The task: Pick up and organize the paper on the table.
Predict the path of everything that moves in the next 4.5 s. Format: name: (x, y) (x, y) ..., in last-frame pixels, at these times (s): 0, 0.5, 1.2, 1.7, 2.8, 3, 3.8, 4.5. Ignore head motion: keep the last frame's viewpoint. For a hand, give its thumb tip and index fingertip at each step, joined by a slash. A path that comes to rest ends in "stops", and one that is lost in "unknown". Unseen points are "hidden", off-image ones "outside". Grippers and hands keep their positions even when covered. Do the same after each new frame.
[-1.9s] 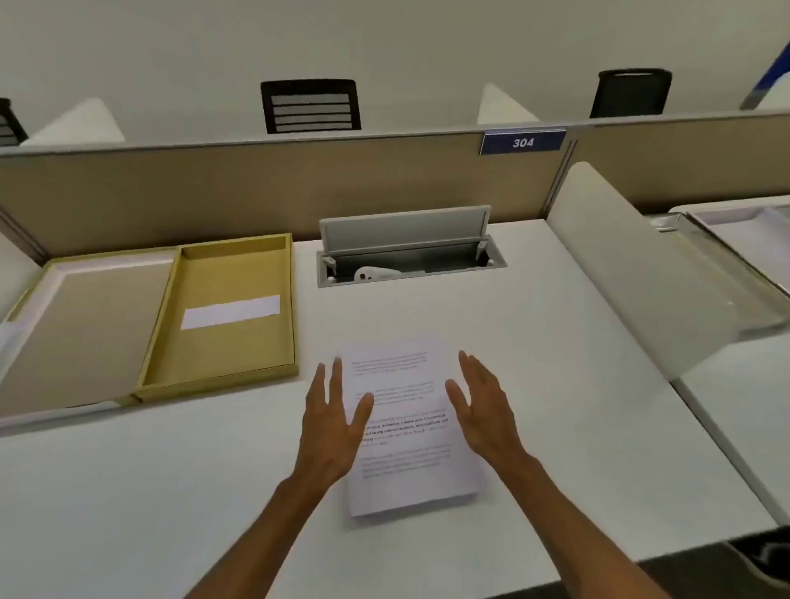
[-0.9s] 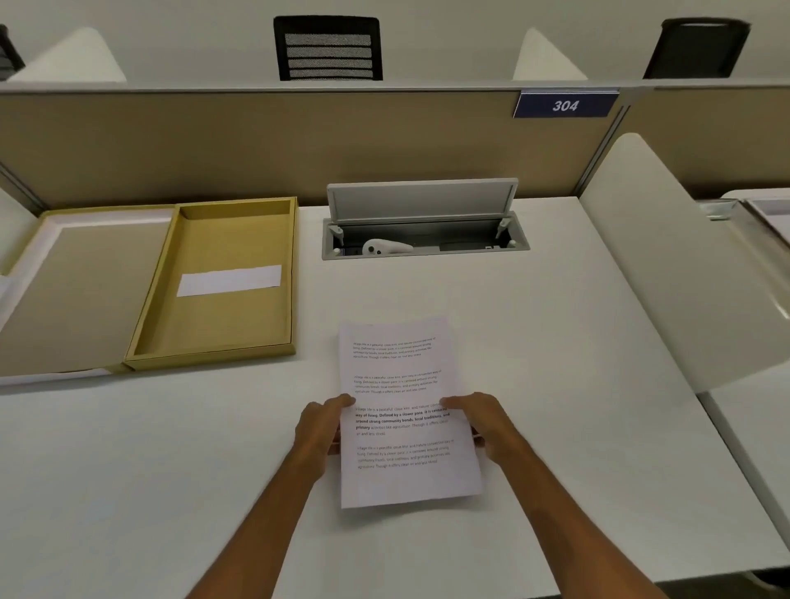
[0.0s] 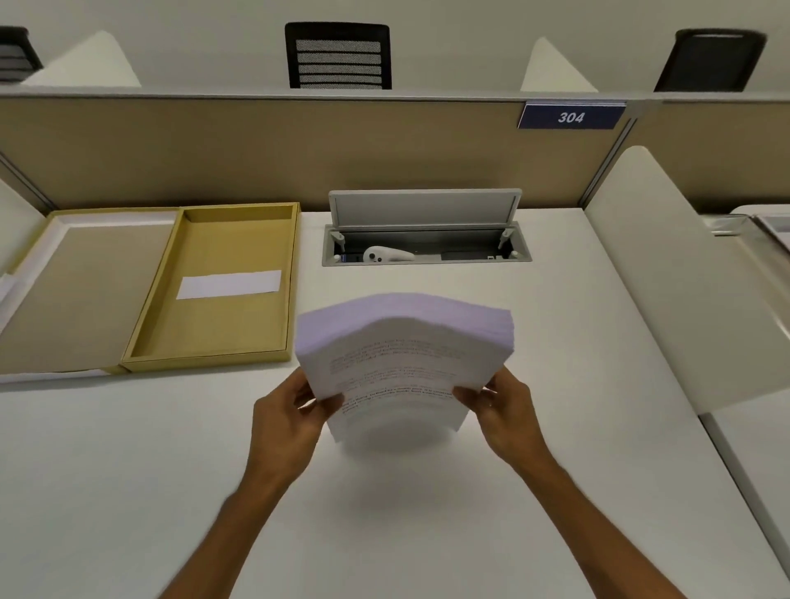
left hand: (339, 402)/(331, 373) (333, 403)/(332, 376) (331, 405)/(330, 378) (337, 360)/(323, 334) (345, 388)/(328, 352) (331, 390)/(324, 359) (331, 390)/(323, 359) (327, 382)/(322, 362)
right hand: (459, 391)/(458, 360) (457, 389)/(452, 362) (459, 395)/(453, 373) (468, 365)/(482, 325) (454, 383)/(464, 344) (465, 376)/(466, 341) (462, 379)/(467, 345) (448, 364)/(445, 348)

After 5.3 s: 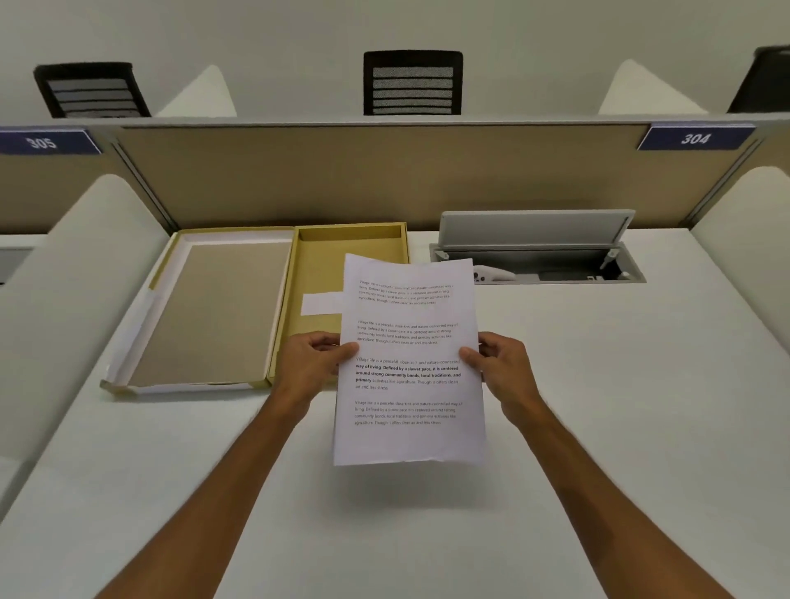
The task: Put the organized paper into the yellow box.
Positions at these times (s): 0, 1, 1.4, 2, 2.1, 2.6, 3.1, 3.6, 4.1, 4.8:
stack of printed white paper: (409, 361) (352, 297) (350, 297) (350, 298) (350, 297) (350, 297) (353, 299) (355, 301) (348, 295) (347, 296)
left hand: (356, 348)/(350, 342) (311, 283)/(302, 288) (321, 278)/(304, 280) (319, 280)/(315, 286) (318, 276)/(314, 283) (331, 292)/(315, 274) (337, 348)/(301, 293) (334, 351)/(298, 299) (330, 290)/(311, 279) (313, 286)/(311, 283)
right hand: (461, 352)/(459, 340) (383, 279)/(391, 283) (381, 278)/(387, 281) (370, 273)/(378, 277) (368, 271)/(381, 277) (370, 268)/(389, 261) (338, 240)/(354, 244) (335, 250)/(352, 247) (365, 268)/(382, 261) (371, 275)/(389, 276)

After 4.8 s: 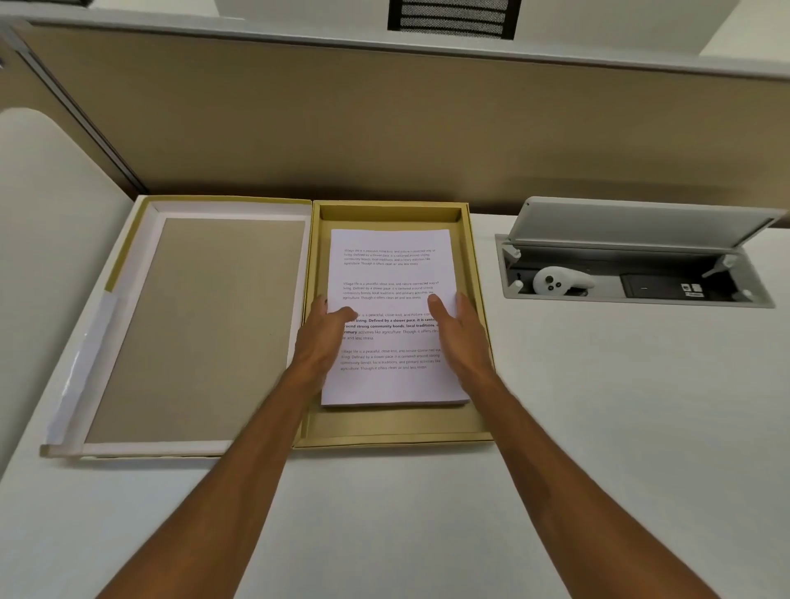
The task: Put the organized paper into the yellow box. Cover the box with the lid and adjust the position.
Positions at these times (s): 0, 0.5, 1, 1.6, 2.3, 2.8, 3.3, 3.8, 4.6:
yellow box lid: (193, 324) (193, 324) (202, 325) (174, 297) (364, 274) (392, 311) (398, 314) stops
left hand: (354, 310)/(345, 298) (310, 347)/(292, 323) (248, 442)/(220, 465) (261, 449)/(208, 445) (316, 452)/(286, 420) (342, 479)/(326, 431) (357, 481)/(335, 435) (364, 428)/(333, 391) (357, 311)/(320, 276)
right hand: (435, 296)/(453, 290) (384, 409)/(406, 361) (329, 506)/(352, 448) (326, 503)/(349, 447) (321, 498)/(355, 432) (477, 429)/(516, 425) (491, 433)/(503, 433) (466, 409)/(485, 371) (449, 300)/(470, 269)

